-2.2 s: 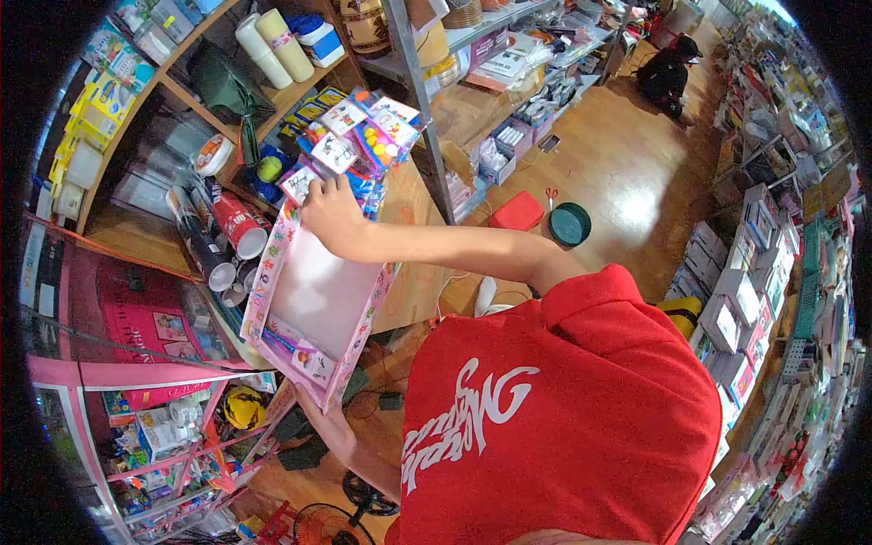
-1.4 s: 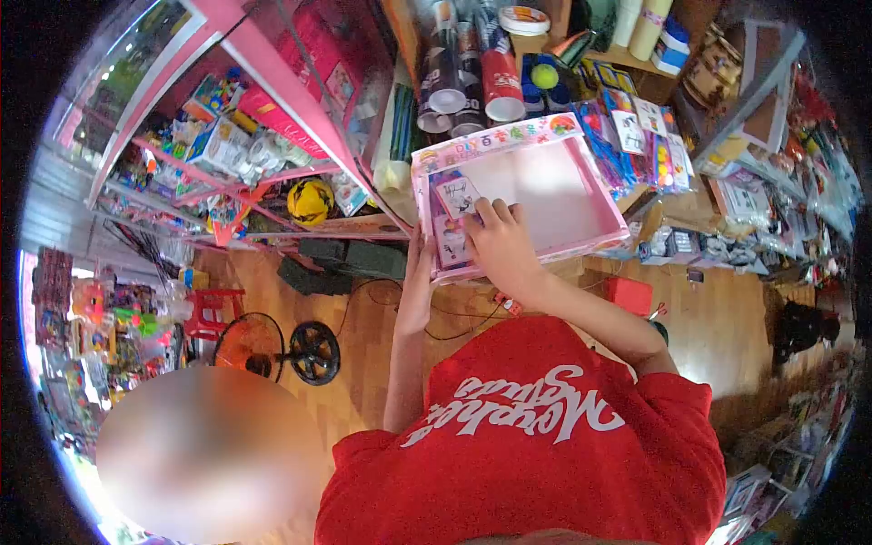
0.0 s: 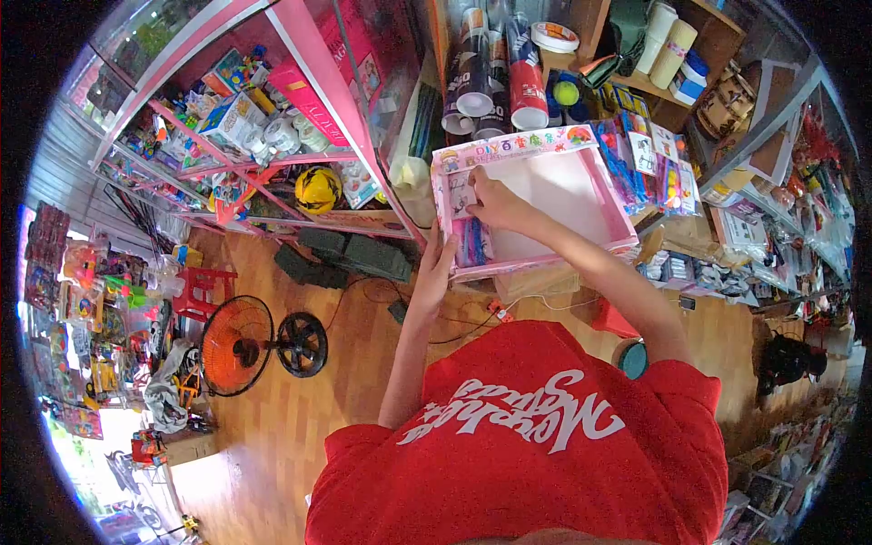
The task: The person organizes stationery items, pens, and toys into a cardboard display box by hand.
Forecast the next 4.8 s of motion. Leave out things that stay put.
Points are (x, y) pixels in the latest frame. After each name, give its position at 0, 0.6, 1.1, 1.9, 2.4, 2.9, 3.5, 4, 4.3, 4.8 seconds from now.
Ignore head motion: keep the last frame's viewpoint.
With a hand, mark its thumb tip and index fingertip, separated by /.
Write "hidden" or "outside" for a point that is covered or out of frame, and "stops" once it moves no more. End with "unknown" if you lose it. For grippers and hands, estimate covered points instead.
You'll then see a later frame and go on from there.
craft packet with yellow pom-poms: (670, 166) (665, 148) (667, 152) (504, 207) (507, 205) (507, 205) (507, 205) hidden hidden hidden
pipe-cleaner craft packet with picture card: (642, 153) (642, 153) (642, 153) (642, 153) (636, 143) (635, 144) (518, 194) (508, 211) stops
craft packet with blue stems: hidden hidden hidden hidden hidden hidden (638, 156) (638, 156) (628, 148) (620, 139)
right hand: (465, 204)/(468, 179) (645, 158)/(666, 153) (658, 165)/(683, 147) (512, 222)/(508, 193) (613, 149)/(627, 146) (621, 152)/(656, 135) (508, 211)/(522, 177) (523, 204)/(530, 180) (623, 158)/(639, 158) (631, 155)/(640, 156)

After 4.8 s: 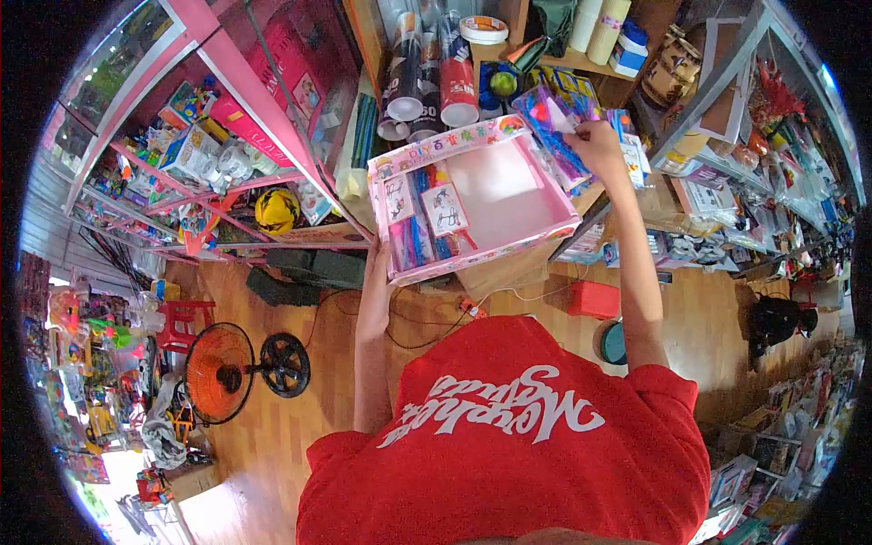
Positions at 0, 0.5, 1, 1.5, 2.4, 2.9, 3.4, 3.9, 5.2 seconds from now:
pink cardboard display box: (471, 200) (470, 199) (467, 201) (469, 197) (472, 196) (489, 202) (483, 194) (456, 200) (464, 198)
craft packet with blue stems: (550, 120) (553, 114) (445, 207) (457, 204) (441, 205) stops
craft packet with red-and-blue figure card: hidden hidden (561, 158) (561, 158) (561, 143) (562, 133) (560, 143) (479, 213) (485, 214)
left hand: (381, 246)/(383, 234) (381, 246)/(381, 234) (389, 244)/(366, 221) (419, 247)/(413, 218) (442, 236)/(440, 208) (455, 238)/(458, 214) (446, 251)/(445, 218) (403, 233)/(388, 206) (428, 242)/(420, 206)
right hand: (565, 135)/(576, 135) (571, 131)/(577, 129) (463, 213)/(467, 201) (474, 212)/(474, 189) (548, 137)/(564, 135) (558, 154)/(561, 147) (563, 149)/(569, 142) (485, 208)/(483, 195) (487, 202)/(500, 192)

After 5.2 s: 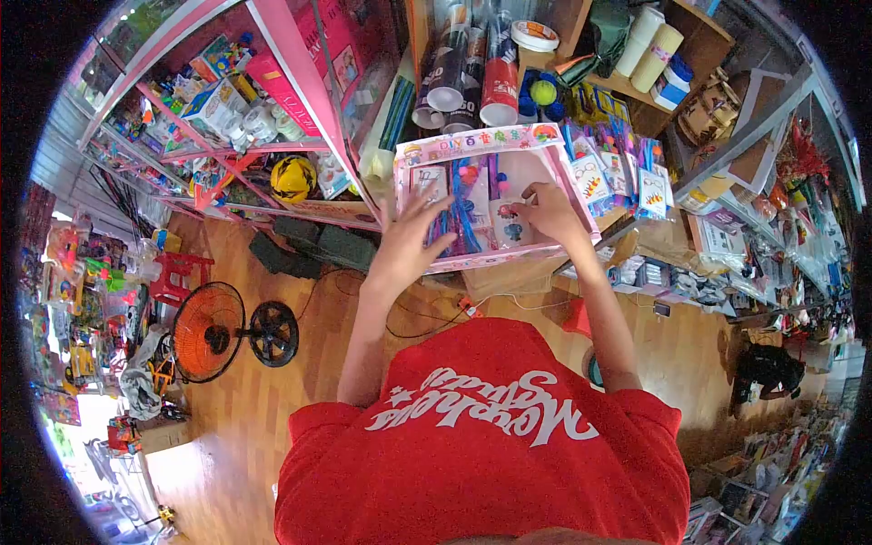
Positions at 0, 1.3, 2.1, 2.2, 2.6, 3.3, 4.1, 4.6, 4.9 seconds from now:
craft packet with bee card: (589, 178) (535, 205) (514, 213) (514, 213) (514, 213) (514, 213) hidden hidden hidden
craft packet with purple stems: (614, 172) (614, 172) (615, 155) (615, 159) (595, 154) (511, 189) stops
craft packet with blue stems and orange pom-pom: (653, 191) (653, 191) (653, 191) (653, 191) (653, 191) (653, 191) (650, 180) (565, 203) (543, 203)
left hand: (450, 236)/(449, 199) (451, 216)/(443, 186) (473, 220)/(461, 182) (475, 226)/(464, 187) (471, 230)/(462, 191) (470, 241)/(467, 211) (518, 243)/(518, 221) (513, 243)/(512, 223) (512, 242)/(509, 224)
right hand: (513, 207)/(526, 199) (554, 205)/(555, 206) (590, 170)/(601, 163) (599, 173)/(614, 166) (612, 174)/(619, 172) (532, 209)/(537, 189) (640, 181)/(662, 171) (573, 188)/(577, 166) (549, 196)/(551, 179)

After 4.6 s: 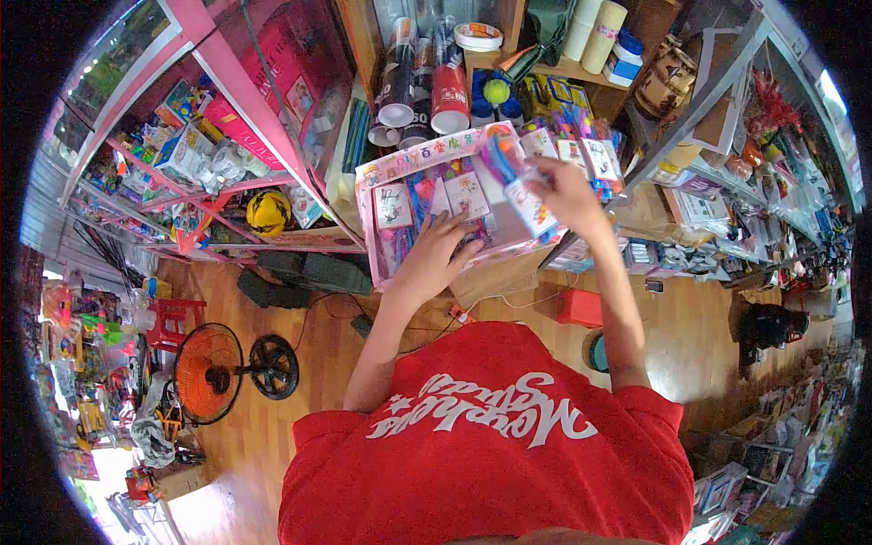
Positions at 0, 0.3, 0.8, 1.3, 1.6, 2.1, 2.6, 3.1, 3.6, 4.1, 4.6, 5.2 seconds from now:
craft packet with blue stems and orange pom-pom: (526, 199) (507, 201) (507, 190) (512, 211) (512, 211) (512, 211) (512, 211) (512, 211) (512, 211) (512, 211) (512, 211) hidden
craft packet with blue stems and yellow pom-pom: hidden (555, 292) (555, 292) (555, 292) (555, 292) (560, 292) (548, 294) (553, 328) (560, 277) (508, 225) (510, 180) (509, 190)
left hand: (476, 247)/(474, 228) (475, 246)/(472, 229) (475, 245)/(472, 226) (538, 342)/(552, 326) (531, 385)/(539, 370) (479, 340)/(463, 334) (472, 349)/(455, 349) (490, 337)/(478, 328) (566, 330)/(565, 302) (512, 236)/(513, 250) (472, 237)/(465, 221) (487, 237)/(487, 216)
right hand: (530, 183)/(531, 159) (510, 194)/(510, 177) (504, 198)/(504, 180) (660, 287)/(657, 278) (620, 321)/(619, 318) (568, 294)/(568, 294) (561, 293)/(557, 296) (570, 344)/(568, 344) (602, 305)/(600, 294) (561, 277)/(550, 251) (541, 214)/(529, 195) (553, 187)/(552, 159)

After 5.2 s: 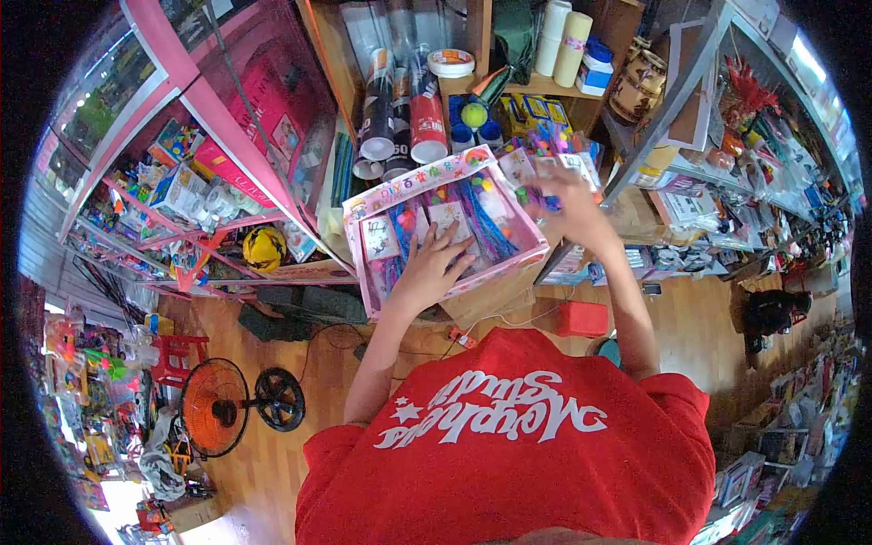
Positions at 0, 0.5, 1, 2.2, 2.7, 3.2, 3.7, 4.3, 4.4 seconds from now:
craft packet with dark figure card: (579, 168) (583, 160) (500, 220) stops
craft packet with red figure card: (546, 169) (546, 169) (546, 169) (551, 175) (561, 167) (489, 237) (470, 240) stops
right hand: (531, 207)/(527, 179) (576, 176)/(594, 151) (495, 240)/(513, 225) (559, 166)/(566, 161) (574, 154)/(577, 153) (497, 213)/(494, 200) (484, 203)/(489, 195) (529, 199)/(550, 193) (531, 202)/(551, 193)

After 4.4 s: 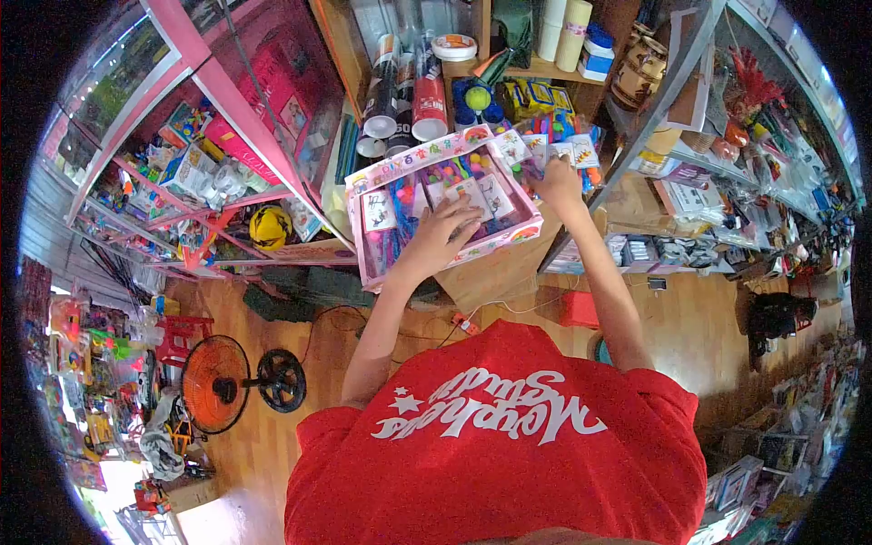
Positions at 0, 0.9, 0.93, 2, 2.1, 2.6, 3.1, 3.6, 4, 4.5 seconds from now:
craft packet with green figure card: (515, 151) (479, 182) (479, 182) (488, 191) (488, 191) (488, 199) (488, 199) hidden hidden hidden
craft packet with bee card and green pom-pom: (535, 149) (535, 149) (535, 149) (535, 149) (535, 149) (533, 152) (558, 163) (488, 189) (481, 177) (482, 175)
left hand: (476, 228)/(478, 213) (484, 208)/(482, 187) (485, 208)/(483, 185) (502, 203)/(498, 163) (503, 200)/(499, 163) (480, 222)/(475, 180) (467, 236)/(466, 202) (469, 214)/(474, 182) (473, 195)/(472, 168) (496, 212)/(494, 181)
right hand: (530, 180)/(549, 172) (504, 202)/(514, 200) (505, 204)/(515, 199) (511, 235)/(517, 220) (509, 232)/(517, 217) (545, 204)/(527, 175) (578, 149)/(573, 136) (525, 219)/(515, 207) (510, 209)/(502, 199) (567, 174)/(569, 158)

